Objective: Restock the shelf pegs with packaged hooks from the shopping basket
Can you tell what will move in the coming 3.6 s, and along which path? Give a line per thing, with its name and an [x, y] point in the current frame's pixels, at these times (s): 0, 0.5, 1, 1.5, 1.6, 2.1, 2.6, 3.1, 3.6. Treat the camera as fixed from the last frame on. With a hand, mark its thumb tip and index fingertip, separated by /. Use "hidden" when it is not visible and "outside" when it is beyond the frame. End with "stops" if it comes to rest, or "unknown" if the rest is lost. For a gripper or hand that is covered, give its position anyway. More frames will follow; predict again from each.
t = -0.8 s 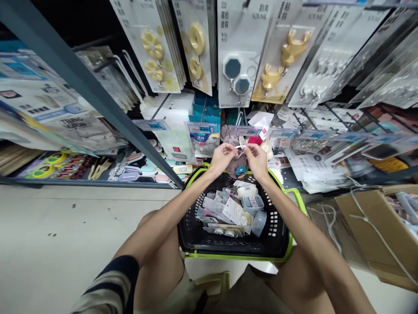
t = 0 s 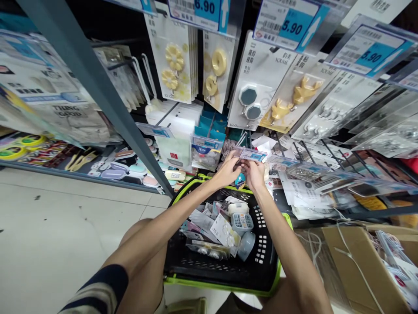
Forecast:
mauve mesh bath sponge with tag: [239, 169] [238, 168] [239, 168] [240, 166] [241, 166] [239, 158] [236, 152] [237, 170] [237, 170]
left hand: [240, 168]/[246, 163] [238, 171]/[247, 164] [239, 169]/[248, 161] [239, 168]/[248, 162] [239, 169]/[248, 162] [238, 167]/[245, 158] [234, 174]/[236, 165] [230, 173]/[235, 168] [236, 166]/[232, 160]
right hand: [246, 157]/[246, 158] [247, 158]/[246, 161] [248, 157]/[245, 159] [248, 157]/[247, 161] [248, 157]/[247, 160] [244, 158]/[246, 155] [236, 165]/[236, 157] [242, 162]/[237, 160] [256, 165]/[256, 166]

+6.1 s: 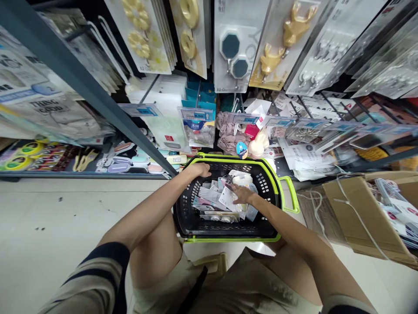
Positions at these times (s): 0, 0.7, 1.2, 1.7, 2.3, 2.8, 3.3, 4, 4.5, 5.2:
white daisy hook pack: [231, 199] [229, 186] [221, 169] [226, 153] [225, 153] [224, 156] [204, 104] [63, 9] [44, 2] [106, 28]
left hand: [211, 176]/[209, 170] [221, 175]/[217, 177] [224, 164]/[228, 165] [223, 157]/[224, 152] [222, 151]/[222, 156] [221, 151]/[221, 154] [184, 117]/[186, 108] [129, 100]/[98, 73] [126, 104]/[88, 73] [142, 104]/[112, 73]
right hand: [234, 204]/[231, 185] [222, 185]/[228, 163] [234, 153]/[234, 152] [228, 162]/[225, 157] [227, 162]/[224, 160] [228, 167]/[227, 168] [219, 129]/[219, 126] [122, 53]/[135, 59] [116, 47]/[130, 54] [139, 54]/[145, 63]

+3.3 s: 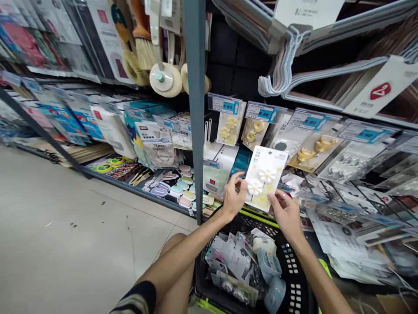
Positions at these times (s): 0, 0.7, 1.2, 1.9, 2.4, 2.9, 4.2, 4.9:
white daisy hook pack: [264, 178] [221, 135] [219, 135] [221, 132] [227, 128] stops
white daisy hook pack: [234, 290] [234, 290] [234, 290] [234, 290] [234, 290] [234, 290] [234, 276] [264, 201]
left hand: [246, 180]/[245, 173] [221, 165]/[213, 151] [220, 167]/[211, 152] [223, 166]/[215, 150] [224, 166]/[218, 152] [224, 166]/[220, 154] [251, 213]/[251, 216] [258, 196]/[264, 204]
right hand: [268, 194]/[265, 190] [230, 147]/[229, 146] [230, 146]/[229, 145] [228, 141]/[227, 144] [233, 137]/[232, 138] [244, 155]/[244, 151] [245, 266]/[243, 263] [273, 224]/[273, 215]

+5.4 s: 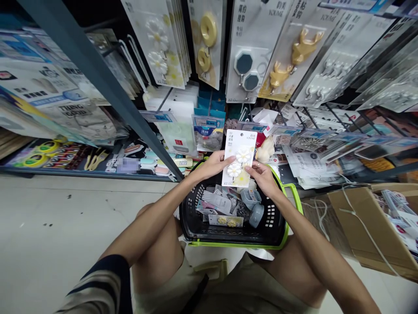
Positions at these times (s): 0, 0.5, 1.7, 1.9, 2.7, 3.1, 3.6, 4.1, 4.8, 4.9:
white daisy hook pack: [238, 159] [237, 145] [109, 24] [116, 27] [152, 44] [149, 42] [158, 51] stops
yellow flower hook pack: [226, 221] [226, 221] [226, 221] [226, 221] [226, 221] [226, 221] [226, 221] [224, 218] [230, 160] [234, 165]
left hand: [237, 160]/[240, 157] [228, 143]/[231, 143] [128, 67]/[113, 42] [129, 69]/[115, 44] [165, 82]/[139, 49] [167, 75]/[146, 55] [237, 160]/[232, 168] [224, 214]/[222, 210] [220, 158]/[222, 157] [231, 167]/[231, 165]
right hand: [246, 169]/[244, 166] [247, 155]/[244, 150] [143, 49]/[150, 54] [142, 51]/[151, 58] [169, 59]/[176, 77] [189, 74]/[189, 80] [244, 205]/[245, 204] [239, 217]/[234, 213] [248, 178]/[244, 175] [244, 185]/[238, 177]

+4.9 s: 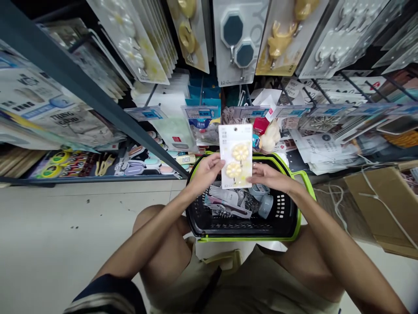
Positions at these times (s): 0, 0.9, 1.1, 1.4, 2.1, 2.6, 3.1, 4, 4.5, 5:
yellow flower hook pack: [236, 156] [220, 167] [221, 167] [233, 176] [241, 174] [242, 174] [241, 176] [240, 166] [207, 121] [145, 68]
left hand: [230, 160]/[231, 157] [236, 164]/[241, 174] [239, 164]/[253, 167] [242, 168]/[254, 185] [227, 157]/[254, 175] [228, 157]/[255, 169] [228, 158]/[254, 170] [230, 153]/[244, 165] [190, 123]/[197, 111] [151, 97]/[123, 67]
right hand: [247, 178]/[241, 169] [244, 164]/[242, 169] [255, 153]/[253, 157] [249, 161]/[248, 164] [254, 155]/[251, 160] [254, 156]/[251, 160] [254, 155]/[249, 159] [250, 158]/[249, 153] [212, 141]/[218, 129] [162, 84]/[167, 79]

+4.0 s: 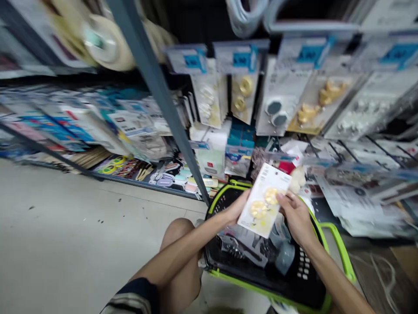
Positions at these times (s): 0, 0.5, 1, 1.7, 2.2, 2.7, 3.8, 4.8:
yellow flower hook pack: [265, 201] [245, 161] [213, 124] [194, 97] [196, 101] [201, 99] [201, 107] [201, 107]
left hand: [258, 187]/[268, 200] [237, 162]/[239, 153] [213, 141]/[202, 123] [196, 130]/[185, 107] [200, 132]/[191, 111] [204, 130]/[195, 109] [253, 214]/[254, 213] [239, 240]/[237, 235]
right hand: [275, 195]/[273, 191] [249, 176]/[252, 168] [222, 134]/[223, 130] [203, 113]/[205, 108] [207, 116]/[208, 115] [209, 113]/[209, 115] [275, 228]/[277, 227] unknown

